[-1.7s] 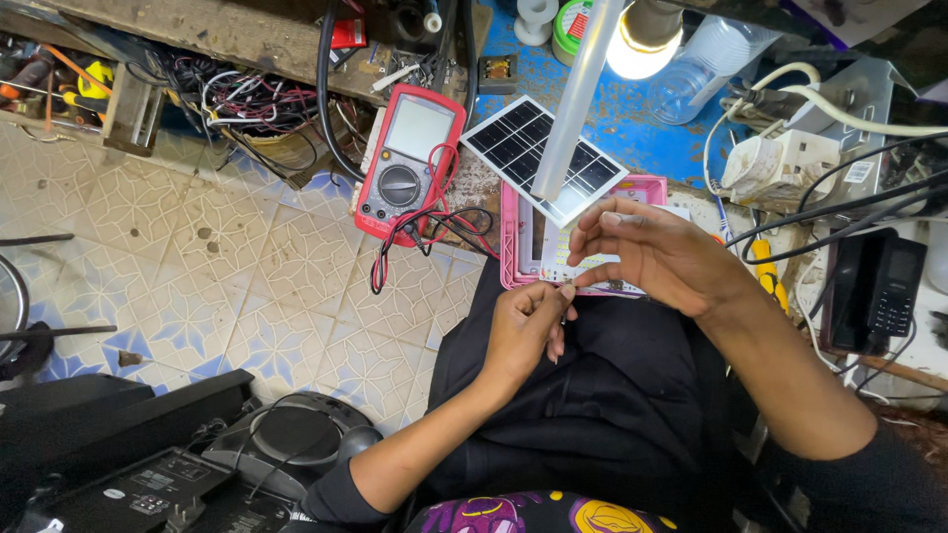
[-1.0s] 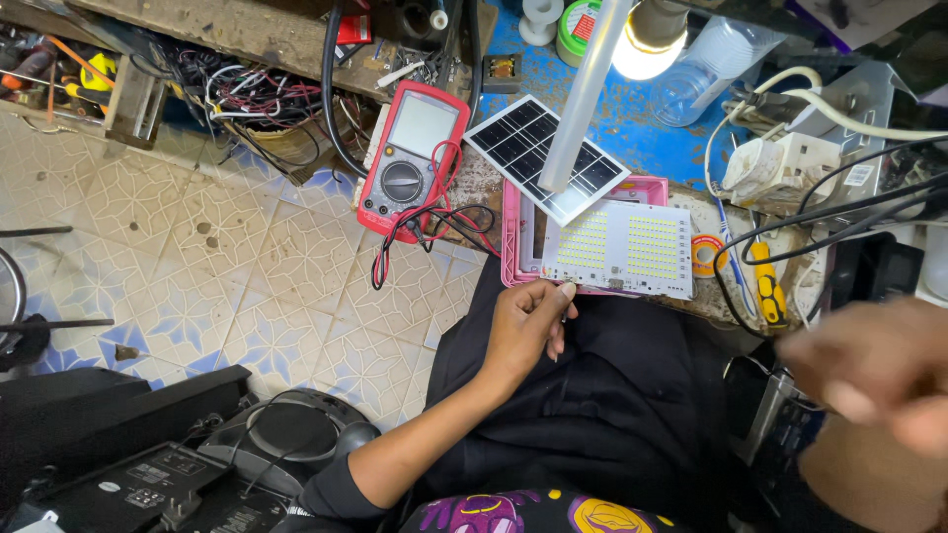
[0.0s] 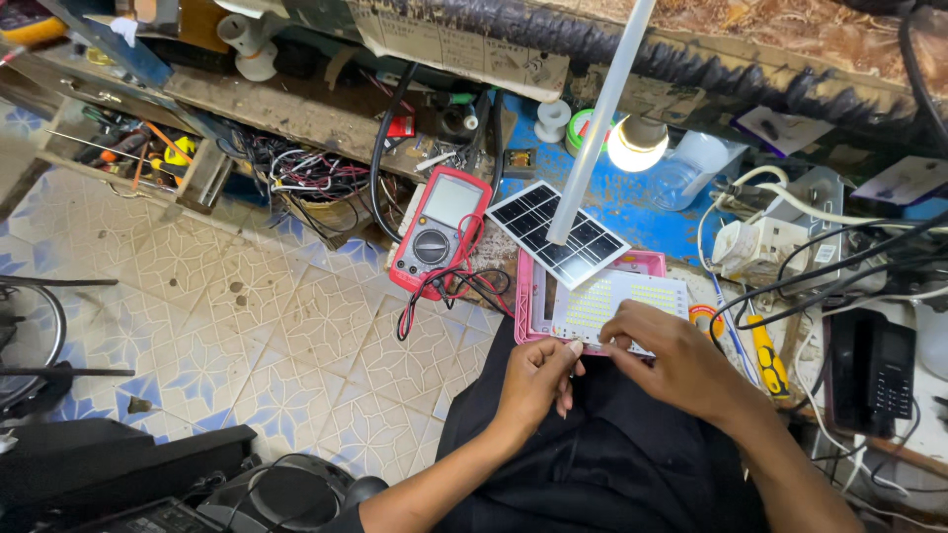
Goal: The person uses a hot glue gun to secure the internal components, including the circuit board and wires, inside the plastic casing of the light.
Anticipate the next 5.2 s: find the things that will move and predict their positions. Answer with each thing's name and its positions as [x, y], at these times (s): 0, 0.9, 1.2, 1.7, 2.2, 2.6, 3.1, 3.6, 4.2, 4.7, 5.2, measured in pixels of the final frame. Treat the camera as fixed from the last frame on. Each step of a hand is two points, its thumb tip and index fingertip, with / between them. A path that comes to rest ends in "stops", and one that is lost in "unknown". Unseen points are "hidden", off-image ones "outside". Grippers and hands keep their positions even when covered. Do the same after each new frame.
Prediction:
left hand: [580, 352]/[582, 380] [583, 348]/[581, 383] [583, 346]/[580, 380] [579, 346]/[586, 374] [574, 341]/[587, 369] [573, 335]/[591, 367] [572, 331]/[589, 366] [567, 330]/[588, 364] [556, 333]/[577, 359] [554, 326]/[568, 361] [532, 309]/[531, 304]
right hand: [605, 361]/[618, 363] [526, 454]/[542, 461] [529, 447]/[543, 456] [533, 420]/[544, 437] [539, 413]/[557, 437] [541, 411]/[554, 432] [541, 415]/[547, 432] [543, 415]/[542, 432] [585, 416]/[591, 436] [716, 356]/[692, 372] [714, 361]/[702, 350]

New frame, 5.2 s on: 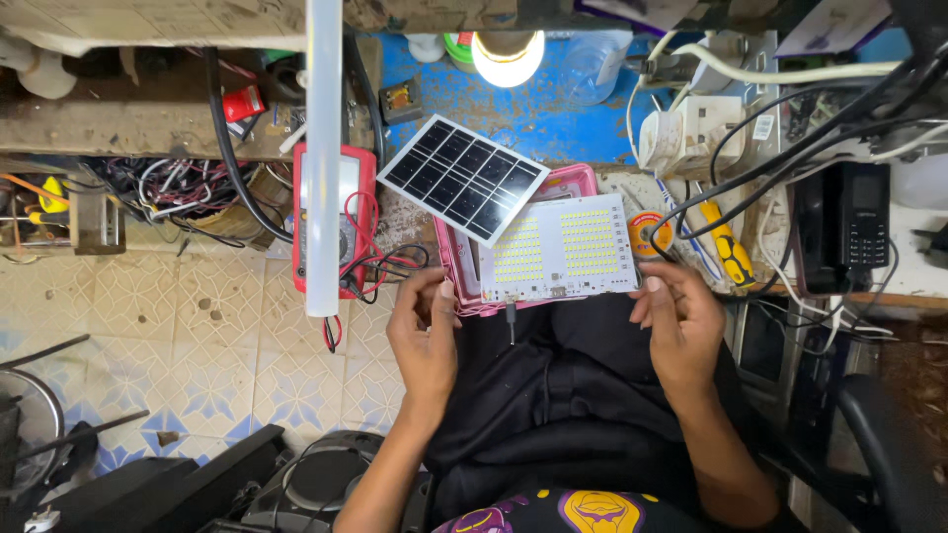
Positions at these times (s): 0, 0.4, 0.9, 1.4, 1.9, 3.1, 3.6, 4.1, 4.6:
white LED circuit board: [558, 249] [552, 256] [555, 262] [558, 265] [553, 273] [552, 282] [542, 283] [545, 294] [545, 304]
pink plastic light casing: [520, 240] [516, 244] [524, 248] [522, 259] stops
left hand: [445, 292]/[446, 283] [454, 297]/[440, 271] [436, 294]/[437, 268] [431, 294]/[436, 271] [438, 286]/[447, 276] [466, 288]/[478, 284] [458, 283]/[473, 286] [456, 284]/[471, 283] [456, 287]/[466, 306]
right hand: [658, 285]/[645, 274] [634, 297]/[614, 287] [634, 302]/[626, 293] [633, 307]/[628, 297] [653, 298]/[636, 277] [635, 302]/[626, 300] [624, 315]/[616, 315] [618, 338]/[613, 340] [616, 358]/[612, 361]

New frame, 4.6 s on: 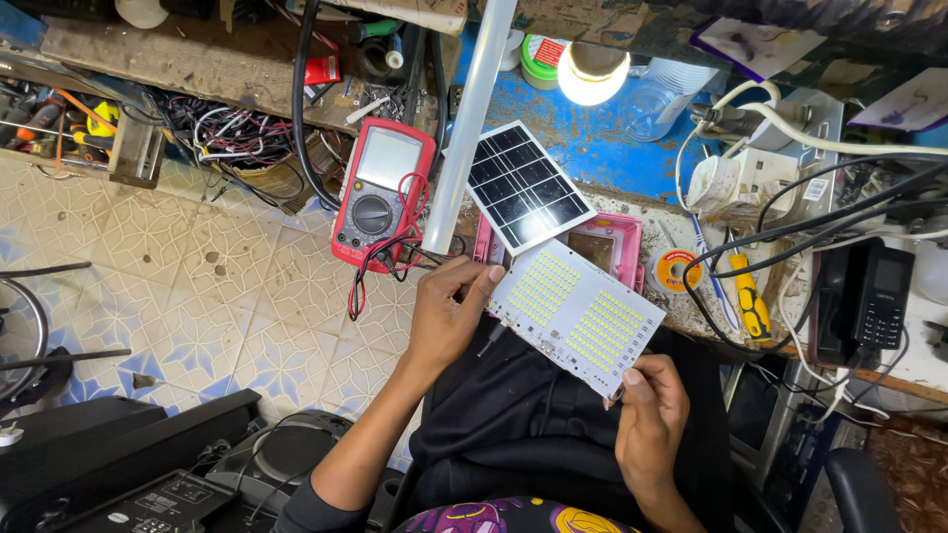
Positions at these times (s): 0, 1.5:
white LED circuit board: [576, 314] [550, 303]
small solar panel: [526, 188] [511, 175]
left hand: [499, 278]/[502, 299] [503, 238]/[459, 273]
right hand: [632, 380]/[627, 383] [568, 377]/[567, 391]

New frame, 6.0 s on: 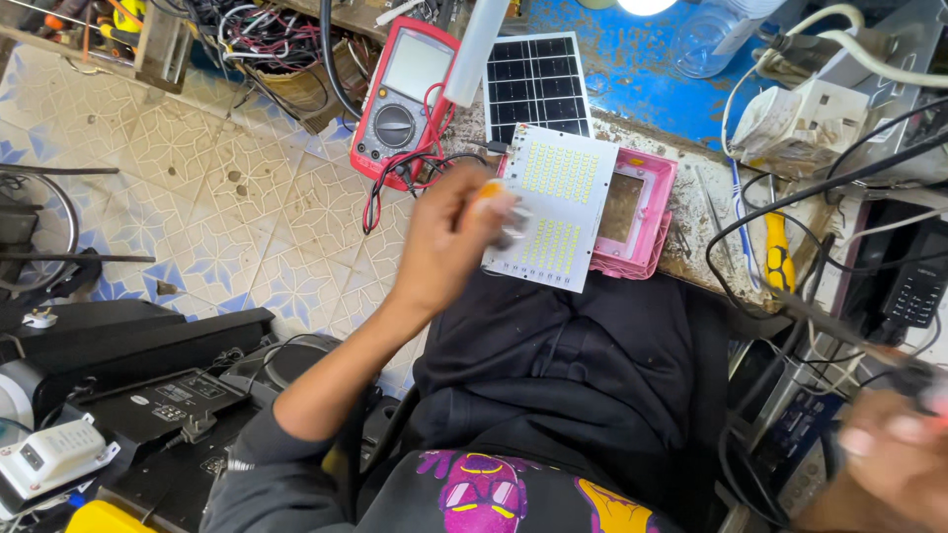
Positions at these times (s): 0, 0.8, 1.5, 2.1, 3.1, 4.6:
orange solder wire spool: [501, 213] [493, 176] [420, 198] [446, 194] [498, 201] [710, 149]
soldering iron: [896, 364] [612, 201] [651, 116] [661, 134] [625, 219] outside
left hand: [512, 206]/[502, 215] [510, 228]/[509, 173] [413, 221]/[434, 207] [437, 210]/[458, 204] [540, 234]/[519, 213] [696, 176]/[699, 145]
right hand: [942, 479]/[917, 447] [606, 260]/[611, 240] [636, 178]/[632, 139] [641, 182]/[647, 158] [606, 275]/[592, 245] outside

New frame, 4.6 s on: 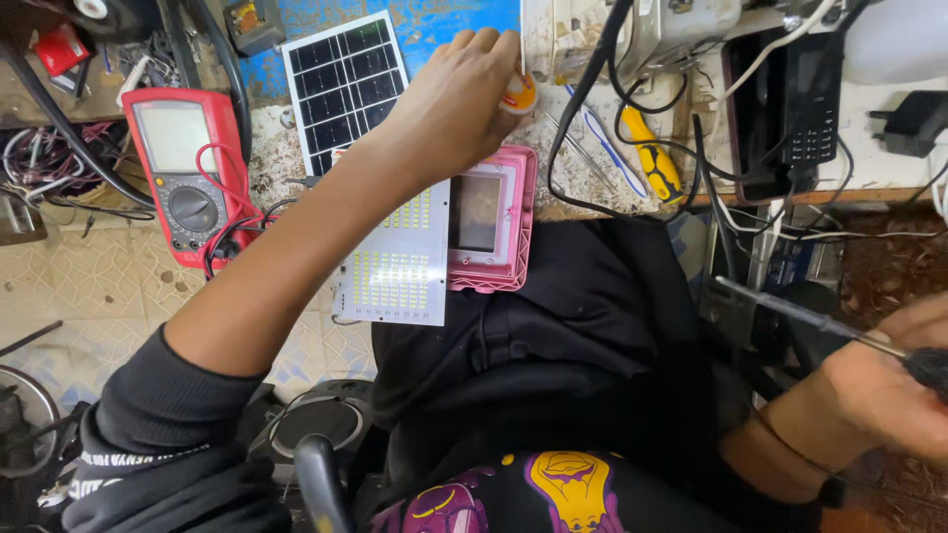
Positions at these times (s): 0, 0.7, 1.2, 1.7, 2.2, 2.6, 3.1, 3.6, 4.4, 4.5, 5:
white LED circuit board: [393, 252] [393, 252] [393, 252] [393, 252] [393, 252] [393, 252] [393, 252] [400, 225] [458, 248] [464, 257] [445, 311]
pink plastic light casing: [467, 216] [467, 216] [467, 216] [467, 216] [467, 216] [467, 216] [467, 216] [467, 216] [496, 207] [501, 208] [486, 228]
orange solder wire spool: [515, 93] [487, 96] stops
soldering iron: [921, 364] [878, 345] [875, 337] [695, 312] [476, 282] [498, 263] [503, 217] [519, 241] [544, 224] [546, 228] [541, 259]
metal tweezers: [581, 152] [581, 152] [523, 176] [424, 218] [391, 346] [379, 301] [244, 281] [308, 267] [346, 277] [351, 280] [357, 282]
left hand: [525, 122]/[507, 91] [546, 137]/[563, 124] [559, 137]/[579, 142] [431, 246]/[421, 242] [383, 370]/[368, 358] [394, 312]/[379, 287] [231, 279]/[264, 277] [332, 264]/[340, 244] [381, 273]/[381, 250] [385, 275]/[384, 254] [387, 274]/[388, 260]
right hand: outside/[911, 392] outside/[898, 374] outside/[902, 371] unknown

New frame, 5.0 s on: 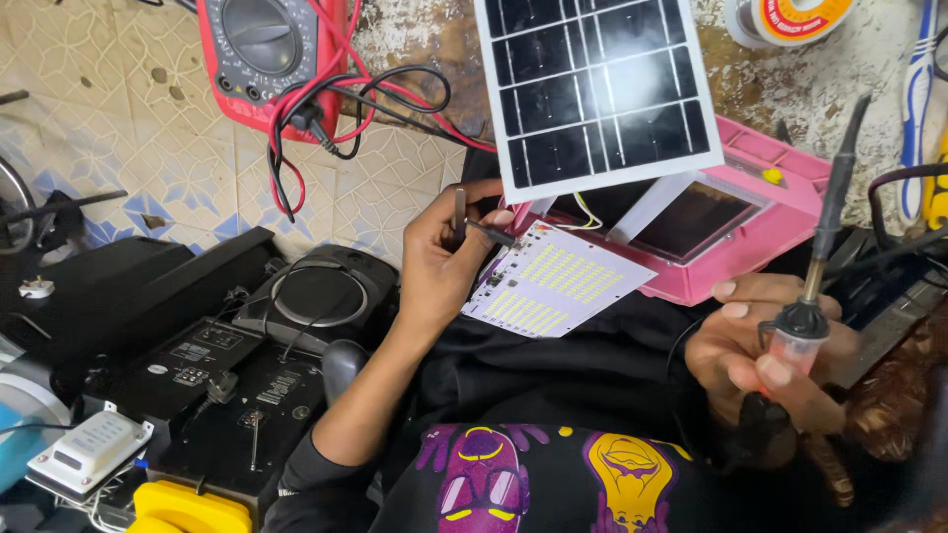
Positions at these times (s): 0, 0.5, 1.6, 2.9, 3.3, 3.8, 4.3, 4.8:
pink plastic light casing: [674, 207] [656, 219] stops
soldering iron: [801, 321] [813, 401] [727, 429] [710, 411] [706, 407] [676, 414] [621, 383] [631, 374]
metal tweezers: [459, 215] [408, 222] [427, 326] [444, 318] [449, 320] [451, 327] [449, 348] [445, 350]
left hand: [508, 220]/[510, 198] [423, 246]/[453, 241] [425, 337]/[433, 324] [440, 337]/[454, 313] [446, 336]/[460, 317] [452, 334]/[461, 330] [457, 355]/[479, 349] [456, 352]/[469, 348]
right hand: [750, 375]/[775, 372] [783, 477]/[824, 449] outside/[747, 476] [720, 516]/[730, 464] [717, 512]/[725, 460] [665, 473]/[684, 459] [547, 376]/[521, 405] [547, 377]/[525, 393]

